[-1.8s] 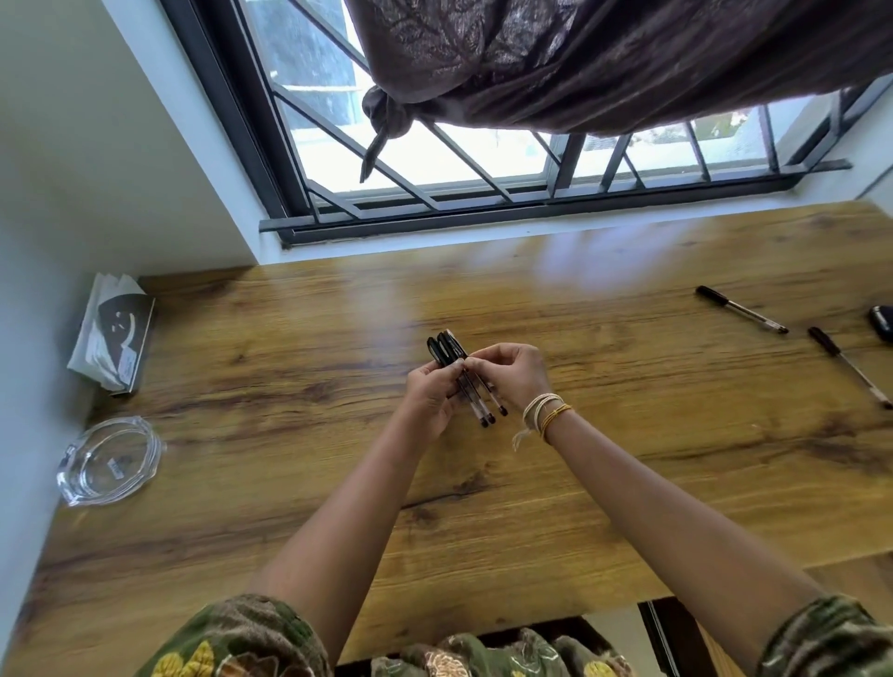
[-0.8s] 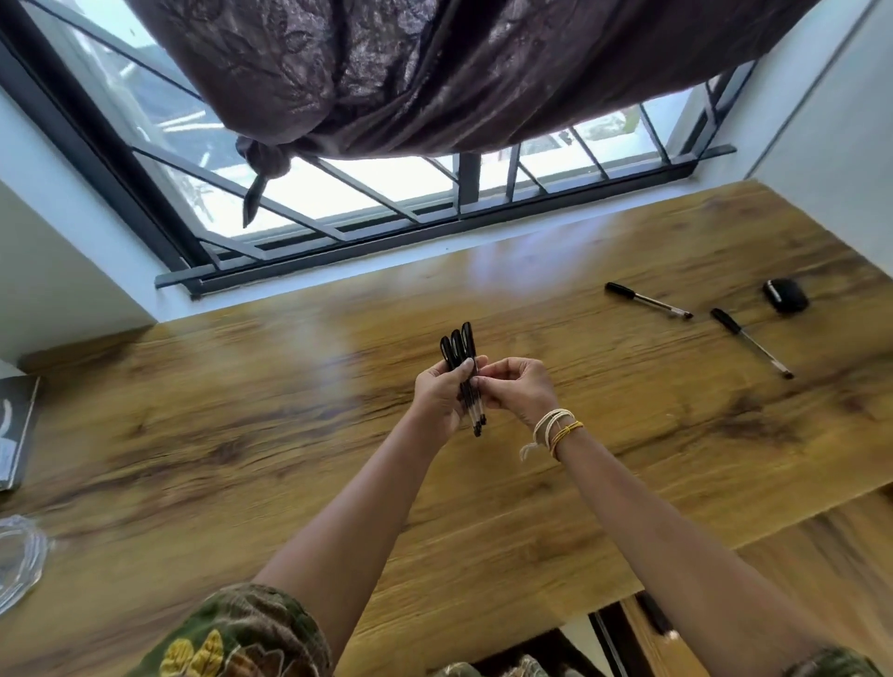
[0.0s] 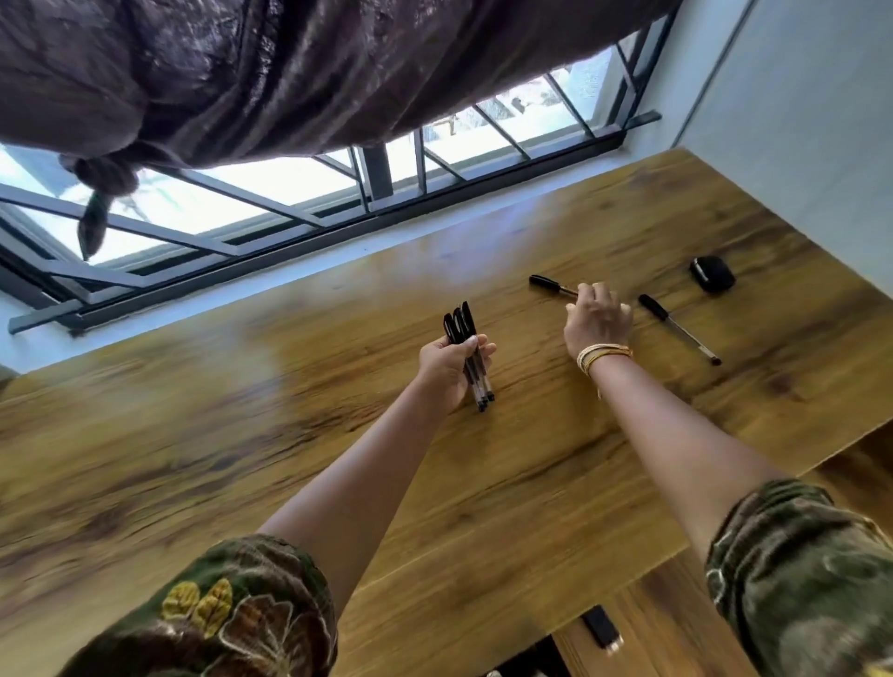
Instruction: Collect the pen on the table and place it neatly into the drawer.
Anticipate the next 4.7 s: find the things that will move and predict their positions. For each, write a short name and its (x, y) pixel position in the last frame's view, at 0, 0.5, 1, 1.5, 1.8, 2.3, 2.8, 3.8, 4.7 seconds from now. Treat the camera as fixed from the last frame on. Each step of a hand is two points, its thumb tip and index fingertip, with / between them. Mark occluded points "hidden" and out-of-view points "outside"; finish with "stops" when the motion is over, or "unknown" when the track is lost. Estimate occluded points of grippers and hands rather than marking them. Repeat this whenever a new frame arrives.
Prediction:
bunch of black-capped pens: (470, 355) (471, 353) (482, 353) (509, 352) (515, 350) (521, 374) (482, 463) (584, 639) outside
black-capped clear pen: (571, 293) (499, 330) (492, 351) hidden hidden hidden hidden hidden hidden
black-capped clear pen: (679, 328) (679, 328) (679, 328) (679, 328) (661, 320) (566, 349) (498, 453) hidden hidden
left hand: (476, 346)/(479, 343) (485, 342)/(481, 340) (495, 344)/(496, 338) (523, 341)/(511, 334) (529, 339)/(516, 332) (534, 363)/(522, 354) (496, 440)/(485, 430) (595, 597)/(579, 580) outside
right hand: (578, 310)/(583, 297) (515, 341)/(511, 336) (507, 357)/(498, 343) (618, 333)/(622, 316) (664, 330)/(668, 318) (567, 350)/(562, 340) (507, 441)/(500, 428) (593, 613)/(589, 599) outside

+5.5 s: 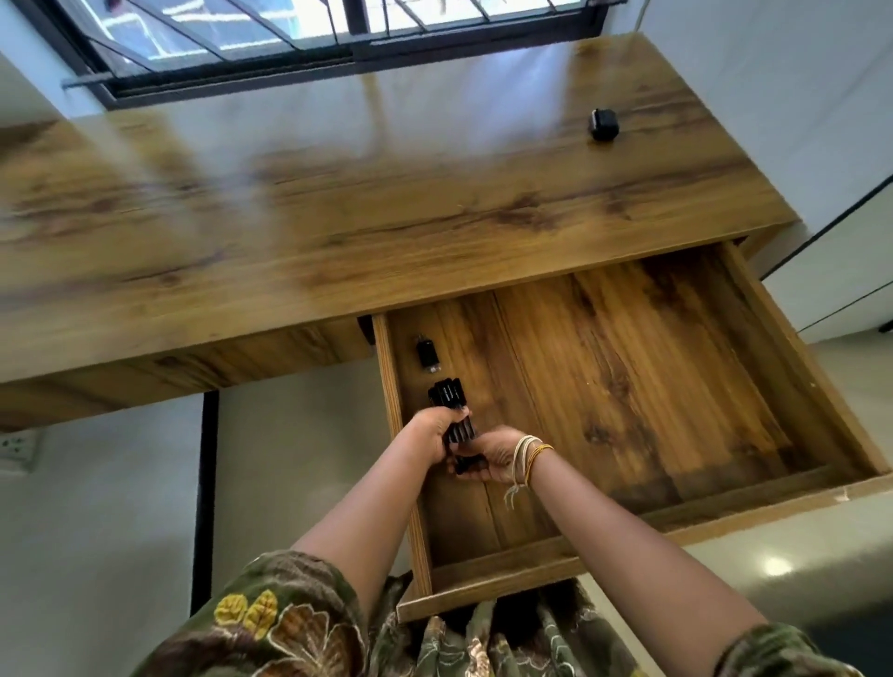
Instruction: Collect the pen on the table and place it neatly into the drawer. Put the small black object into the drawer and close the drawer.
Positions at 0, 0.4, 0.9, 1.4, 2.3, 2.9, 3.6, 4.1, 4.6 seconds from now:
small black earbud case: (603, 124) (603, 124) (603, 124) (603, 124) (603, 124) (603, 124) (595, 122) (605, 173) (627, 258)
left hand: (469, 415)/(463, 417) (447, 412)/(434, 412) (442, 412)/(425, 397) (448, 365)/(429, 359) (544, 237)/(528, 222) (584, 218)/(553, 193) (580, 220)/(555, 195) (571, 217)/(552, 192) (565, 302)/(560, 269)
right hand: (453, 454)/(450, 452) (448, 455)/(446, 452) (455, 454)/(460, 465) (465, 423)/(472, 424) (588, 245)/(587, 238) (613, 206)/(624, 165) (588, 138)/(597, 113) (590, 189)/(596, 170) (614, 267)/(621, 255)

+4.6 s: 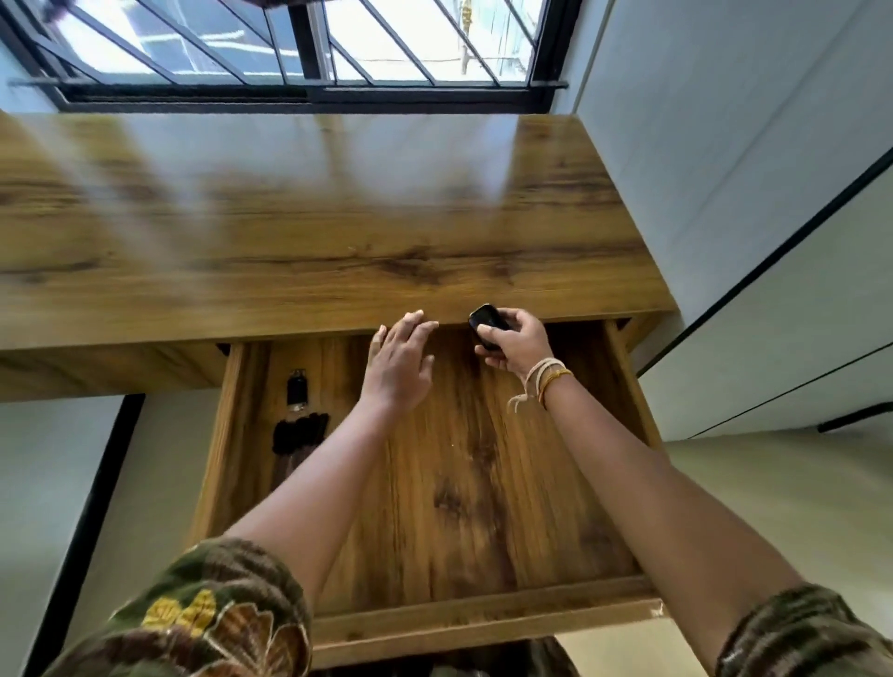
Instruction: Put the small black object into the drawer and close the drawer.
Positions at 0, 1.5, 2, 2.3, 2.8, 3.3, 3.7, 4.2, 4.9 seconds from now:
small black earbud case: (490, 325) (329, 497) (321, 508) (314, 503) (242, 584) (234, 608) (245, 622) stops
left hand: (426, 360)/(428, 326) (242, 511)/(242, 466) (219, 539)/(209, 475) (218, 544)/(181, 481) (216, 539)/(181, 479) (214, 537)/(178, 479) (208, 561)/(177, 500) outside/(162, 653) (292, 609)/(283, 598)
right hand: (477, 333)/(489, 321) (353, 493)/(364, 495) (337, 502)/(373, 488) (322, 500)/(352, 456) (303, 572)/(271, 523) (298, 590)/(302, 511) (365, 584)/(379, 565) (376, 665)/(375, 666) (391, 603)/(426, 580)

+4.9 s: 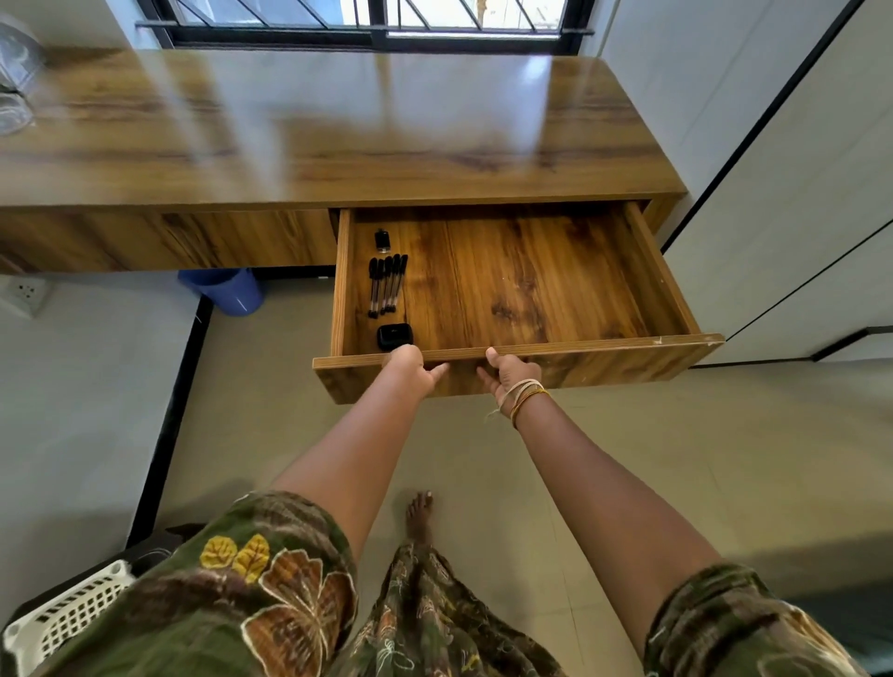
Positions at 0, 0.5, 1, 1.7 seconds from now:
wooden desk drawer: (509, 293) (498, 246) (492, 217) (499, 219)
left hand: (418, 350)/(402, 361) (417, 265)/(407, 282) (413, 196)/(399, 225) (412, 190)/(411, 203)
right hand: (483, 354)/(502, 356) (472, 274)/(484, 282) (463, 224)/(473, 229) (467, 182)/(472, 206)

